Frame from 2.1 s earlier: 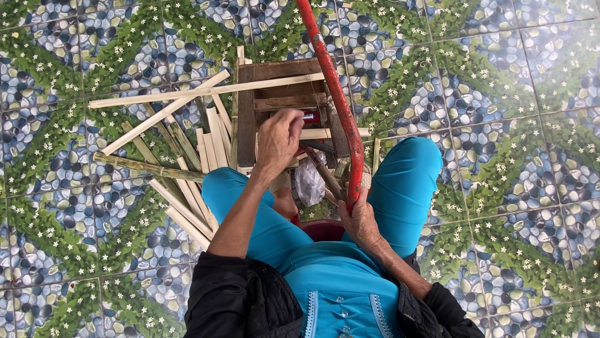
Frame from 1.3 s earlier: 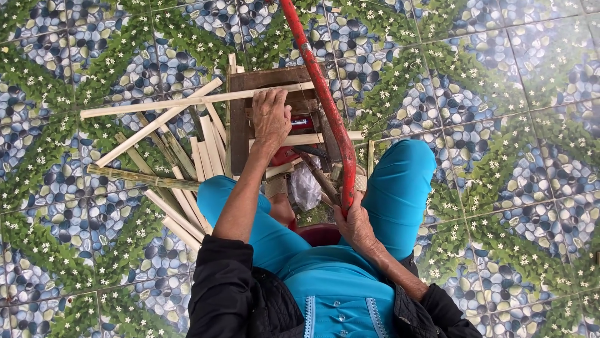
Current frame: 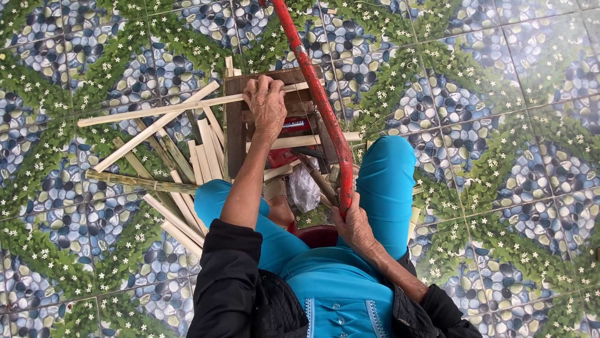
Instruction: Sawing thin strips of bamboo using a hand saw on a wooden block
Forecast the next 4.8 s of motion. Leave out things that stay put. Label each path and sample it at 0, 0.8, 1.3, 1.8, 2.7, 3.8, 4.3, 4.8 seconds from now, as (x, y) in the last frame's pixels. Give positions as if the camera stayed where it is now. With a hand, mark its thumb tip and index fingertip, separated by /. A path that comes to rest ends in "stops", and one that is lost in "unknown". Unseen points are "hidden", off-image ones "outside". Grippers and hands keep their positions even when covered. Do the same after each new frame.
red bow saw: (322, 101) (324, 103) (326, 103) (326, 102) (356, 102) (389, 95) (363, 98) (361, 107)
long thin bamboo strip: (194, 104) (195, 105) (199, 104) (199, 105) (201, 104) (212, 99) (215, 102) (212, 103)
right hand: (335, 208)/(342, 197) (334, 208)/(342, 196) (334, 208)/(344, 193) (335, 208)/(342, 192) (338, 208)/(342, 190) (361, 200)/(368, 182) (346, 209)/(351, 190) (348, 207)/(351, 192)

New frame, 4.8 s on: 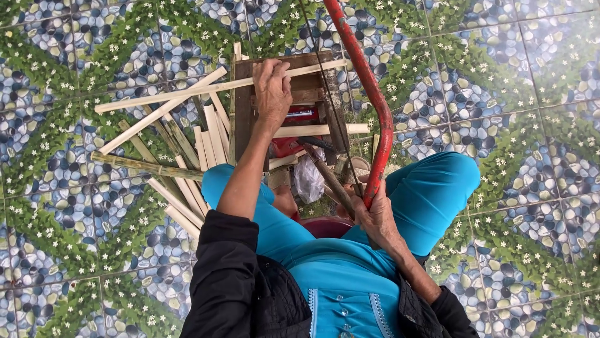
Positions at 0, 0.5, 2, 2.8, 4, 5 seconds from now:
red bow saw: (375, 96) (380, 91) (384, 93) (387, 95) (387, 98) (398, 100)
wide pale bamboo slat: (311, 131) (314, 131) (253, 107) (247, 99) (243, 107) (241, 120)
left hand: (285, 76)/(290, 68) (297, 137)/(295, 120) (250, 123)/(233, 114) (238, 116)/(229, 101) (241, 124)/(230, 112) (228, 137)/(232, 115)

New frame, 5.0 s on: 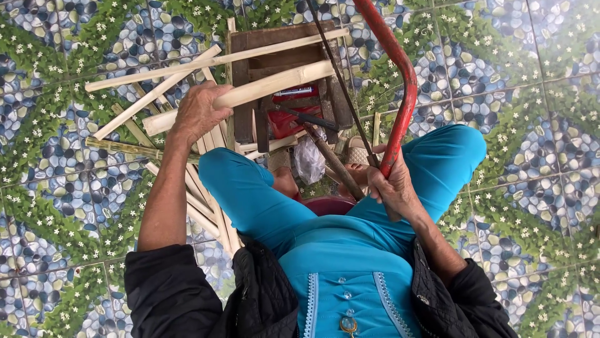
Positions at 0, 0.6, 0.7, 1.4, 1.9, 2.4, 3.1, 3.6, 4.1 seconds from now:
red bow saw: (405, 66) (421, 62) (424, 57) (430, 49) (422, 57) (408, 74) (585, 164) (484, 184) (496, 225)
wide pale bamboo slat: (240, 96) (246, 94) (247, 94) (266, 93) (285, 74) stops
left hand: (227, 114)/(230, 92) (233, 114)/(240, 85) (236, 115)/(241, 87) (263, 107)/(261, 85) (285, 85)/(280, 67) (307, 77)/(293, 42) stops
right hand: (369, 172)/(373, 152) (382, 165)/(386, 140) (384, 165)/(387, 139) (388, 161)/(389, 137) (381, 168)/(384, 144) (366, 165)/(373, 152) (492, 230)/(505, 216) (454, 258)/(455, 244) (467, 279)/(464, 270)

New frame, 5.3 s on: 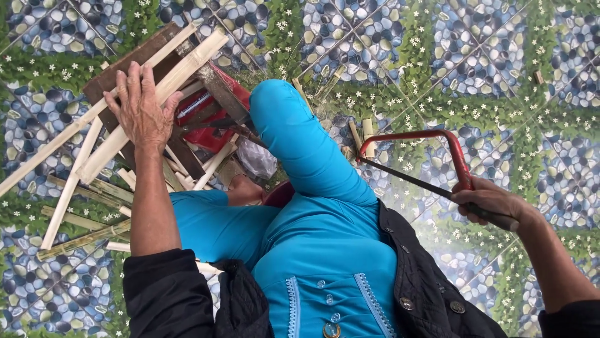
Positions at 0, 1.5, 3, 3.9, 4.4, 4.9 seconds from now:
red bow saw: (441, 134) (408, 90) (415, 72) (377, 84) (364, 70) (365, 74)
short wide bamboo offcut: (368, 137) (353, 77) (318, 62) stops
short narrow bamboo offcut: (356, 140) (345, 88) (303, 51) (303, 51) (293, 43) (286, 34)
right hand: (457, 197)/(454, 197) (398, 159)/(404, 147) (397, 133)/(403, 130) (370, 156)/(374, 154) (354, 141)/(358, 141) (358, 148)/(362, 149)

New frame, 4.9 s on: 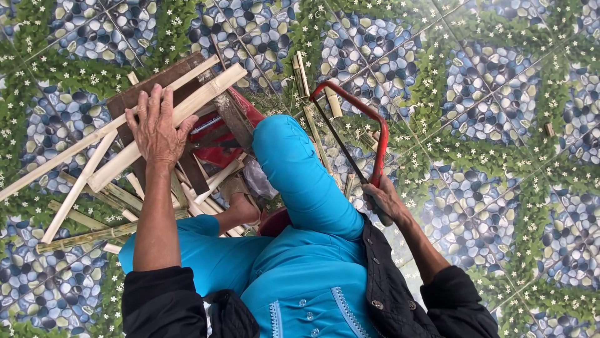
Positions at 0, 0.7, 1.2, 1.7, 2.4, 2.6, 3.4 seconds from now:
red bow saw: (375, 115) (365, 109) (355, 99) (379, 103) (381, 93) (402, 116) (384, 123)
short narrow bamboo offcut: (303, 73) (297, 59) stops
right hand: (361, 185)/(365, 186) (352, 179)/(356, 181) (344, 166)/(348, 164) (360, 170)/(364, 169) (359, 157)/(362, 157) (380, 181)/(385, 180) (375, 185)/(378, 187)

